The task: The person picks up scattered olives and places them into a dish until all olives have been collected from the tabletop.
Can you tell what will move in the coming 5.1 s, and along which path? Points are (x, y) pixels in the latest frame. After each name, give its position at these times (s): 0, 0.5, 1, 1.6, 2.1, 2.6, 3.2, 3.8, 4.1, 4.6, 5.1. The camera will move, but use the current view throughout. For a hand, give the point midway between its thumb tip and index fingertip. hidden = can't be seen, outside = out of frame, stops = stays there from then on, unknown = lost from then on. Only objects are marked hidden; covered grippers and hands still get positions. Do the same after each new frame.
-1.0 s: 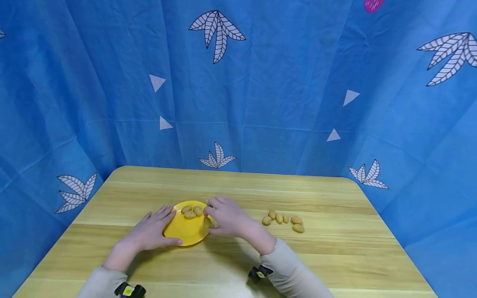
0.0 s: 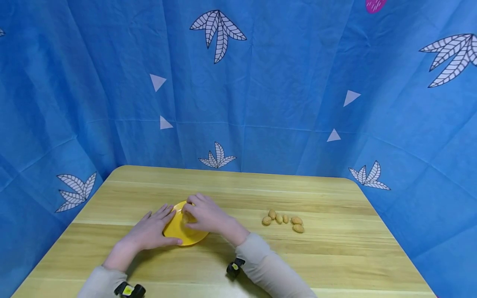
right hand: (188, 219) (183, 216) (183, 216) (181, 214) (180, 213) (181, 212) (190, 206) (206, 200) (216, 199) (236, 198) (251, 201)

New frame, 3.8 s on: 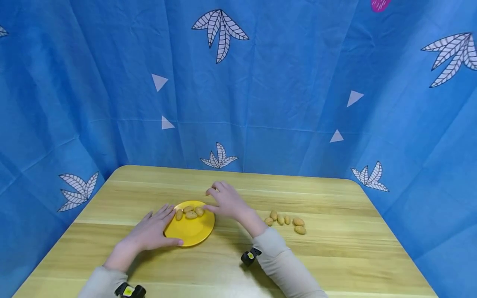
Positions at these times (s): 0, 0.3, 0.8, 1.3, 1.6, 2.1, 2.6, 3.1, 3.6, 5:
right hand: (207, 201) (218, 200) (237, 199) (253, 202) (261, 205) (266, 211) (268, 217) (271, 221) (270, 222) (266, 221)

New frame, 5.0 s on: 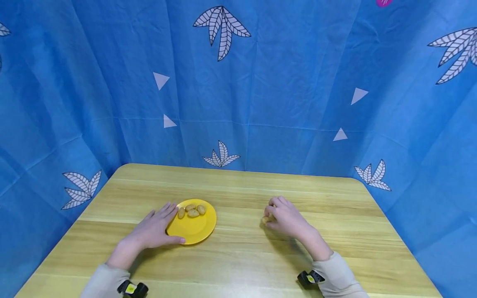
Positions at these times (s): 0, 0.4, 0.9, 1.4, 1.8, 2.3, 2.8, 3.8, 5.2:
tan olive: (266, 219) (260, 219) (249, 218) (237, 219) (226, 219) (214, 220) (201, 222) (187, 220) (183, 218)
right hand: (267, 220) (261, 220) (251, 219) (239, 219) (230, 220) (217, 220) (205, 222) (191, 220) (186, 217)

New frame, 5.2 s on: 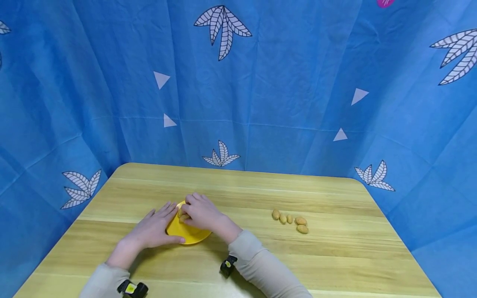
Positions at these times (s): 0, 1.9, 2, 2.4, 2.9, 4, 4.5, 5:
right hand: (186, 217) (229, 205) (232, 205) (246, 204) (258, 204) (275, 210) stops

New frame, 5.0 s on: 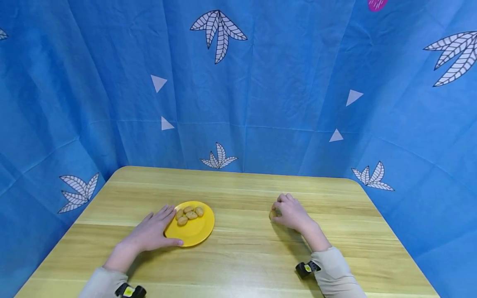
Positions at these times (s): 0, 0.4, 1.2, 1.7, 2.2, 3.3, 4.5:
tan olive: (273, 214) (272, 214) (262, 214) (252, 214) (241, 216) (210, 222) (185, 225)
right hand: (273, 214) (273, 215) (261, 215) (252, 217) (241, 218) (211, 223) (188, 224)

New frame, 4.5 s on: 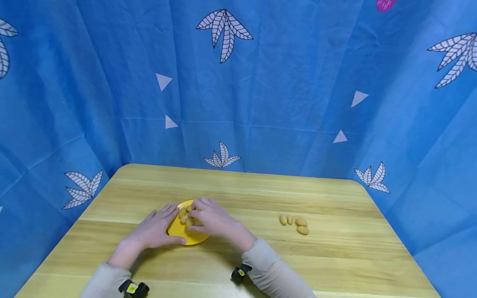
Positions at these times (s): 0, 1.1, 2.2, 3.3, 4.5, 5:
tan olive: (189, 223) (181, 222) stops
right hand: (192, 222) (182, 223) (182, 221) (187, 217) (233, 206) (254, 206)

